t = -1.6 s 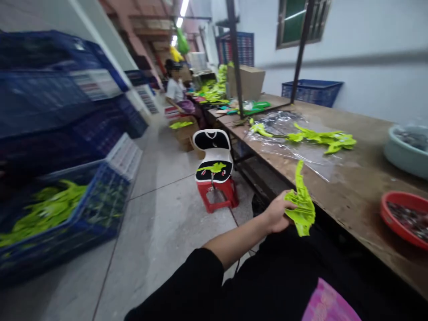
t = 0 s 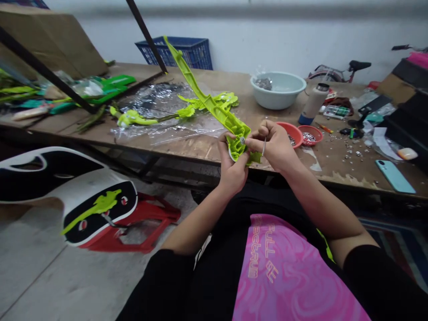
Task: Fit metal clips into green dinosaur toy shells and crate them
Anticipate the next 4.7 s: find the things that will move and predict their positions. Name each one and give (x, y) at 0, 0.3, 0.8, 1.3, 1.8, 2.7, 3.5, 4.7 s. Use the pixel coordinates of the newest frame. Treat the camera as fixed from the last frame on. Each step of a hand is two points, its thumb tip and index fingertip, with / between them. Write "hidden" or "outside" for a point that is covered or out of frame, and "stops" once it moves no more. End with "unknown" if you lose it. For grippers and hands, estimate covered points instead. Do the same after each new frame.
green dinosaur toy shell: (232, 129) (237, 132) (244, 134) (247, 138) (245, 132) (248, 136) (246, 143) (253, 147)
small screwdriver: (264, 145) (264, 149) (267, 145) (268, 150) (265, 151) (275, 159) (292, 156) (286, 148)
left hand: (252, 153)/(230, 138) (254, 152)/(235, 140) (256, 155)/(245, 142) (249, 151)/(243, 141) (248, 149)/(241, 144) (249, 155)/(245, 149) (245, 152)/(234, 146) (251, 151)/(242, 151)
right hand: (236, 141)/(265, 135) (241, 144)/(267, 140) (243, 151)/(267, 141) (242, 154)/(266, 145) (238, 153)/(264, 147) (245, 154)/(272, 149) (264, 149)/(284, 145) (267, 142)/(280, 146)

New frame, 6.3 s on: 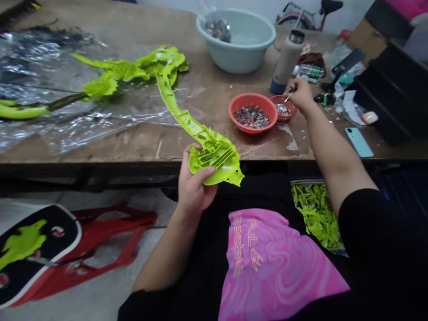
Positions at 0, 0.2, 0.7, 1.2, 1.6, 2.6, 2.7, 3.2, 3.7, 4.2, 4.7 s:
green dinosaur toy shell: (213, 152) (219, 152) (239, 165) (249, 181) (253, 187) (252, 196) (253, 192) (246, 173) (248, 165) (247, 162) (241, 169)
small screwdriver: (290, 95) (292, 90) (278, 155) (267, 189) (271, 193) (260, 170) (275, 160) (252, 171) (254, 168) (251, 170) (253, 166)
left hand: (219, 169)/(200, 150) (224, 169)/(207, 150) (237, 175)/(227, 151) (243, 192)/(239, 169) (249, 192)/(244, 172) (239, 190)/(248, 174) (237, 190)/(246, 168) (246, 185)/(233, 162) (252, 181)/(235, 165) (249, 189)/(232, 167) (239, 177)/(220, 163)
right hand: (284, 98)/(290, 89) (272, 100)/(293, 88) (242, 166)/(269, 140) (245, 186)/(256, 200) (250, 190)/(259, 202) (243, 175)/(244, 175) (252, 171)/(240, 156) (252, 177)/(263, 176) (246, 176)/(260, 154) (247, 174)/(248, 156) (250, 168)/(245, 158)

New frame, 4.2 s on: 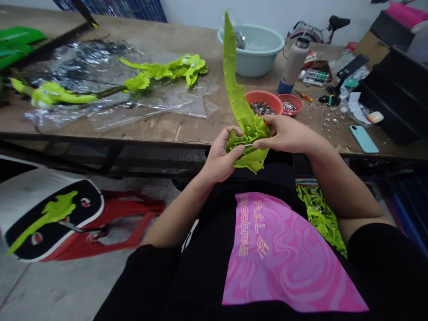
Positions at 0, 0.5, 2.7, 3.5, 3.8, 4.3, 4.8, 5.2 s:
green dinosaur toy shell: (185, 65) (185, 65) (204, 159) (219, 143) (227, 120) (229, 118) (226, 137) (221, 133)
small screwdriver: (254, 144) (255, 135) (245, 136) (264, 97) (250, 110) (251, 127) (279, 104) (291, 95)
left hand: (250, 147)/(237, 136) (243, 142)/(228, 135) (220, 158)/(213, 145) (214, 135)/(210, 130) (233, 119)/(218, 104) (247, 122)/(227, 102) (218, 122)/(227, 116) (209, 116)/(217, 107)
right hand: (250, 145)/(252, 133) (252, 128)/(249, 133) (224, 131)/(223, 131) (259, 103)/(258, 100) (222, 102)/(252, 102) (234, 117)/(253, 119) (284, 110)/(286, 107) (285, 100)/(291, 92)

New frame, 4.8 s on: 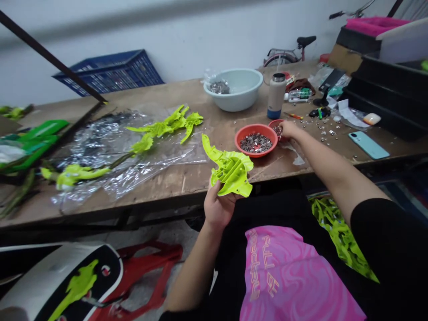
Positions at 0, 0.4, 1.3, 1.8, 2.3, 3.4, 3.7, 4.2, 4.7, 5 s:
green dinosaur toy shell: (231, 171) (224, 169) (254, 198) (262, 207) (265, 203) (253, 177) (254, 176) (255, 177) (257, 171) (259, 161)
small screwdriver: (274, 138) (283, 121) (269, 187) (266, 180) (271, 181) (260, 183) (260, 178) (261, 182) hidden hidden
left hand: (221, 177)/(227, 165) (211, 174)/(217, 162) (248, 192)/(253, 180) (253, 205)/(256, 184) (259, 202)/(260, 183) (257, 190)/(242, 171) (263, 191)/(246, 174) (264, 190)/(249, 175) (266, 188)/(250, 175) (268, 179)/(252, 167)
right hand: (280, 133)/(281, 131) (278, 126)/(282, 120) (247, 193)/(268, 190) (250, 190)/(265, 187) (257, 185)/(267, 188) (257, 189)/(272, 188) (258, 183)/(277, 184) (260, 188)/(272, 187) (259, 184)/(270, 163) (262, 173)/(273, 152)

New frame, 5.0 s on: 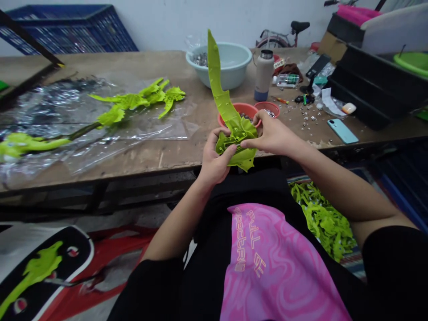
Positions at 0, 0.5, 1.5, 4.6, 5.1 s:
green dinosaur toy shell: (235, 132) (238, 133) (243, 134) (325, 166) hidden
green dinosaur toy shell: (173, 95) (173, 95) (173, 95) (187, 129) (219, 159)
left hand: (241, 145)/(228, 136) (238, 143)/(230, 135) (245, 147)/(238, 136) (170, 147)/(172, 141) (190, 149)/(194, 145)
right hand: (240, 147)/(252, 126) (240, 147)/(252, 131) (242, 148)/(255, 133) (333, 167)/(338, 174) (338, 176)/(327, 185)

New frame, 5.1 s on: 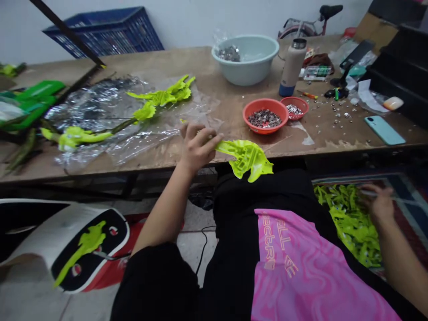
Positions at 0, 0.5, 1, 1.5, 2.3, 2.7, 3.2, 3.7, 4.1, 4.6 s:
green dinosaur toy shell: (246, 156) (260, 169) (222, 165) (221, 159) (234, 154) (240, 154) (237, 159) (229, 159) (248, 145) (255, 158)
small screwdriver: hidden (295, 162) (268, 110) (271, 111) (273, 158) (280, 154) (303, 108) (303, 115) (303, 122) (292, 162)
right hand: (380, 181)/(362, 190) (259, 170)/(274, 161) (265, 119)/(266, 111) (265, 116)/(263, 110) (235, 160)/(260, 153) (241, 161)/(263, 149) (271, 111)/(282, 110) unknown

